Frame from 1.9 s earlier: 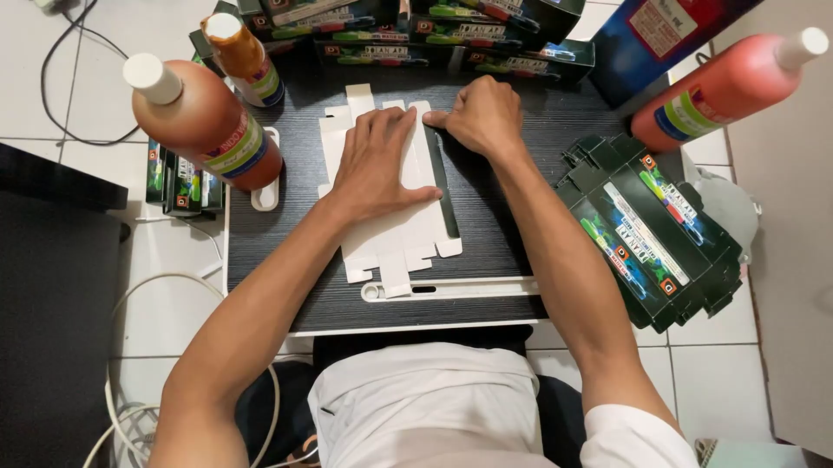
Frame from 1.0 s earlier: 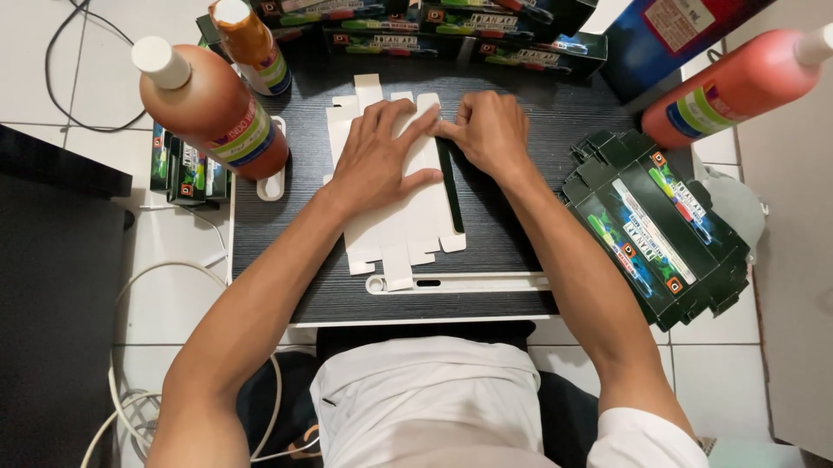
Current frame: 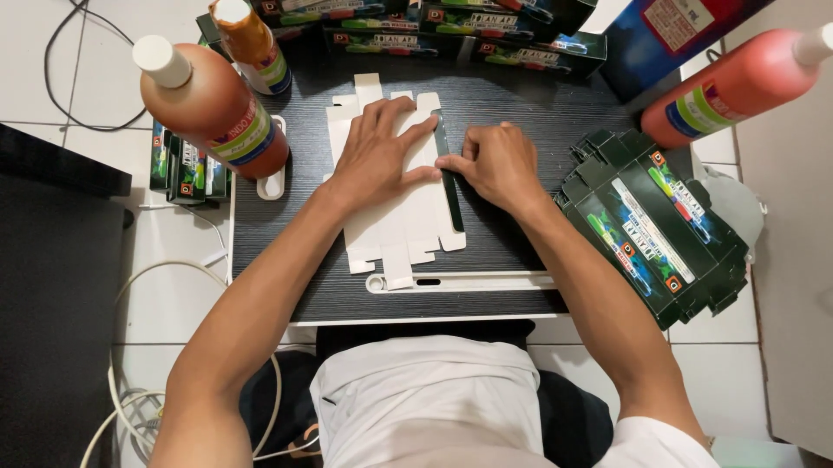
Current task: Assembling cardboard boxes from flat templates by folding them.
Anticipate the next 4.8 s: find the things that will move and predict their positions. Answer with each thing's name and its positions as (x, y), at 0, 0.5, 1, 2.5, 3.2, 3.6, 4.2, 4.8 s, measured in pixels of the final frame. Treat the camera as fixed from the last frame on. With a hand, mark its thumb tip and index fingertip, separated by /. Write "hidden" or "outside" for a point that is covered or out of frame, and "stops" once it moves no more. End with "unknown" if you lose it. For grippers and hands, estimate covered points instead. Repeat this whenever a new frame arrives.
green printed cardboard box template with white inside: (396, 185) (396, 185) (395, 186) (409, 186) (421, 191) stops
left hand: (446, 172)/(435, 124) (439, 158)/(435, 126) (436, 157)/(434, 125) (440, 144)/(433, 105) (426, 111)/(425, 131) (425, 133)/(409, 99) (429, 143)/(423, 111) (436, 169)/(425, 122)
right hand: (442, 166)/(472, 169) (444, 192)/(477, 198) (449, 223)/(482, 229) (460, 171)/(472, 173) (456, 163)/(464, 149) (431, 186)/(432, 164) (446, 131)/(458, 136) (440, 136)/(466, 134)

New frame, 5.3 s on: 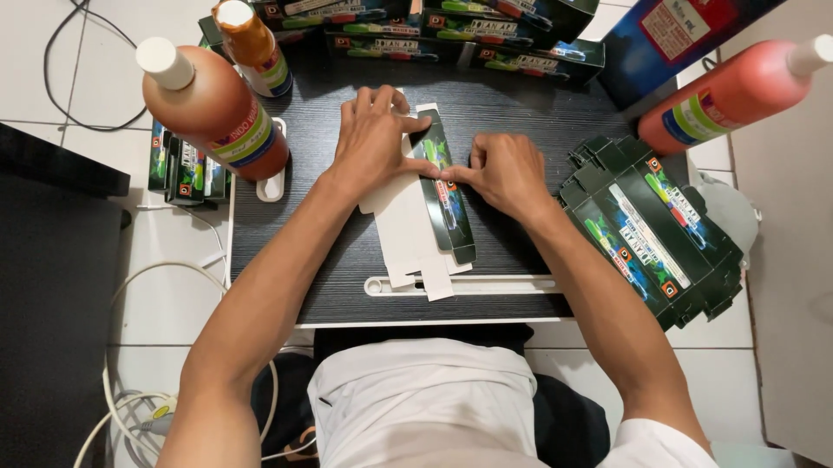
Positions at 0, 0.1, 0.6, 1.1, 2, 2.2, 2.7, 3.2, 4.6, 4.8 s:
left hand: (436, 176)/(428, 119) (437, 176)/(429, 119) (435, 174)/(427, 117) (442, 184)/(427, 126) (448, 224)/(425, 123) stops
right hand: (440, 178)/(484, 179) (444, 184)/(485, 186) (455, 222)/(496, 222) (463, 244)/(500, 239) (455, 225)/(485, 202) (448, 209)/(481, 188) (440, 169)/(468, 152) (438, 138)/(467, 141) (438, 143)/(465, 145) (438, 153)/(466, 156)

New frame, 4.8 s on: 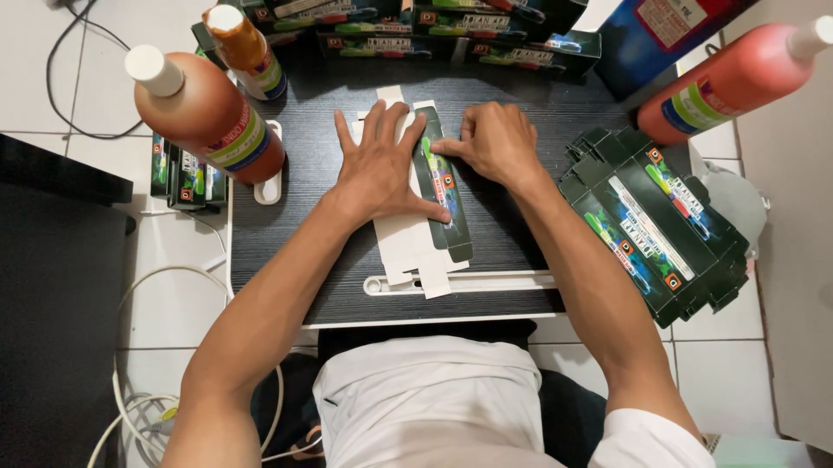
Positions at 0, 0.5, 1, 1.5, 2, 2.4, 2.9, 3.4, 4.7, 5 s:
green printed cardboard box template with white inside: (413, 194) (412, 195) (413, 196) (414, 194) (418, 191) (414, 190) (420, 193) (439, 181) stops
left hand: (448, 218)/(418, 120) (446, 220)/(418, 121) (444, 220)/(416, 121) (445, 215)/(419, 117) (453, 203)/(423, 105) (451, 185)/(412, 98) (443, 164)/(394, 93) (433, 158)/(430, 128) (444, 175)/(427, 125) (449, 178)/(426, 124)
right hand: (437, 151)/(465, 152) (446, 198)/(482, 202) (455, 235)/(491, 235) (460, 245)/(493, 236) (451, 195)/(470, 181) (453, 174)/(456, 157) (460, 167)/(450, 157) (437, 175)/(458, 121) (439, 124)/(451, 124) (435, 113)/(456, 116)

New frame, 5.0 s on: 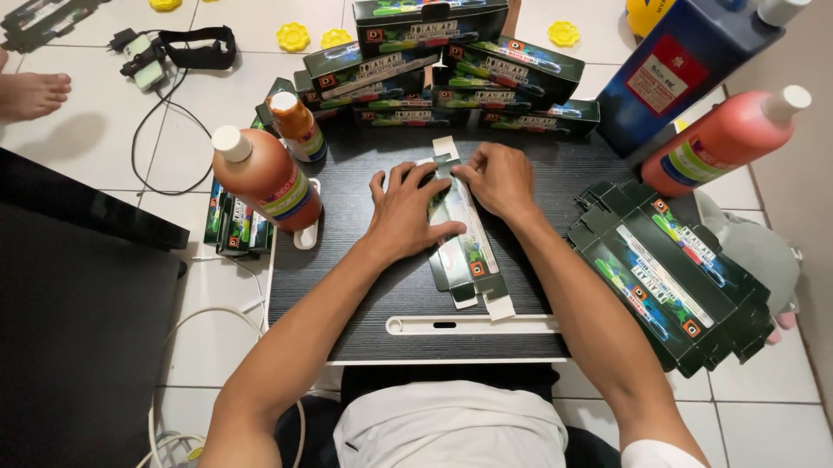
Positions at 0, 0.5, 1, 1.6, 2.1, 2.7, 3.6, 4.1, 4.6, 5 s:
right hand: (456, 175)/(474, 177) (455, 169)/(480, 176) (456, 179)/(484, 184) (462, 196)/(488, 201) (459, 182)/(484, 185) (465, 203)/(493, 208) (467, 218)/(495, 224) (482, 268)/(516, 269) (484, 269)/(508, 249) (466, 218)/(487, 201)

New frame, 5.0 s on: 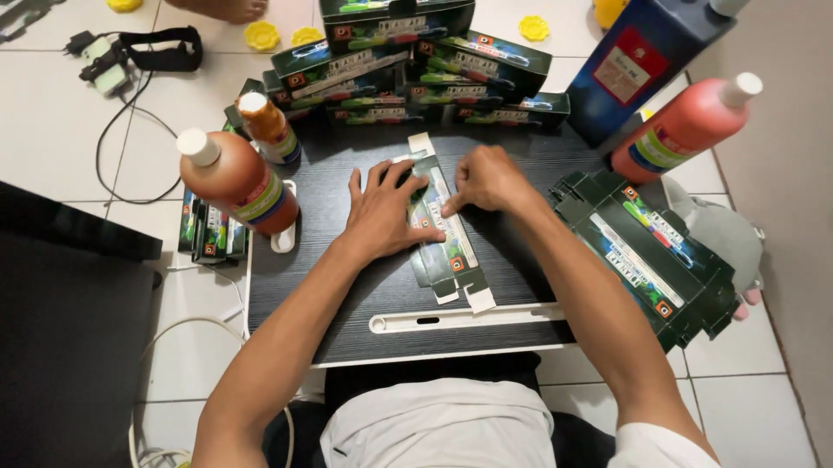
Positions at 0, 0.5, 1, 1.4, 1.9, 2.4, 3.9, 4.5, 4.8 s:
left hand: (445, 242)/(426, 184) (444, 241)/(425, 184) (445, 239)/(426, 183) (446, 238)/(425, 184) (448, 238)/(426, 184) (445, 245)/(425, 188) (446, 242)/(421, 185) (434, 212)/(402, 156) (418, 193)/(389, 150)
right hand: (446, 215)/(465, 198) (433, 172)/(456, 172) (436, 175)/(458, 176) (444, 204)/(470, 206) (466, 265)/(497, 263) (460, 261)/(485, 242) (443, 207)/(466, 208) (446, 216)/(474, 217) (444, 212)/(474, 217)

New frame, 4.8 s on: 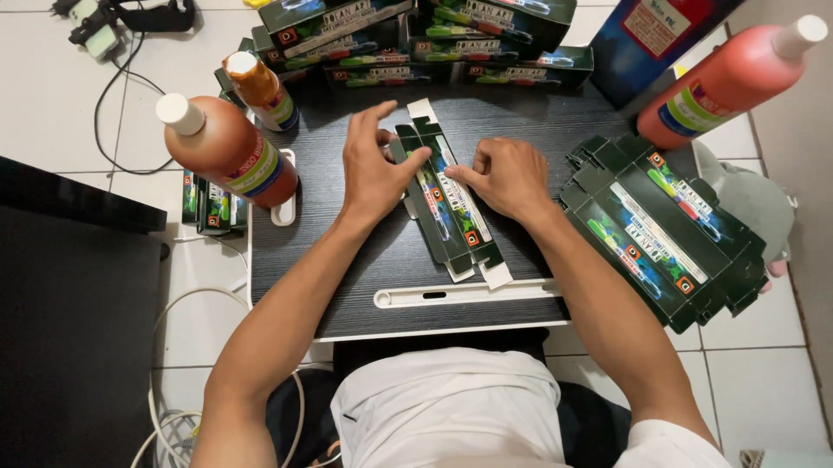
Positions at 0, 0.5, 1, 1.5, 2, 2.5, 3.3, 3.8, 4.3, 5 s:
green printed cardboard box template with white inside: (445, 194) (445, 190) (438, 192) (431, 185) (428, 193) stops
left hand: (425, 152)/(393, 104) (435, 158)/(416, 128) (426, 146)/(423, 142) (408, 152)/(364, 85) (447, 185)/(432, 133) (453, 202)/(429, 136) (456, 202)/(431, 136) (456, 210)/(431, 138) (460, 221)/(432, 139) (461, 225)/(431, 136)
right hand: (454, 174)/(486, 179) (456, 159)/(480, 161) (460, 140)/(453, 128) (445, 163)/(463, 125) (457, 143)/(461, 136) (438, 127)/(463, 132) (451, 163)/(479, 169) (465, 207)/(496, 205) (473, 235)/(503, 224) (471, 240)/(496, 219)

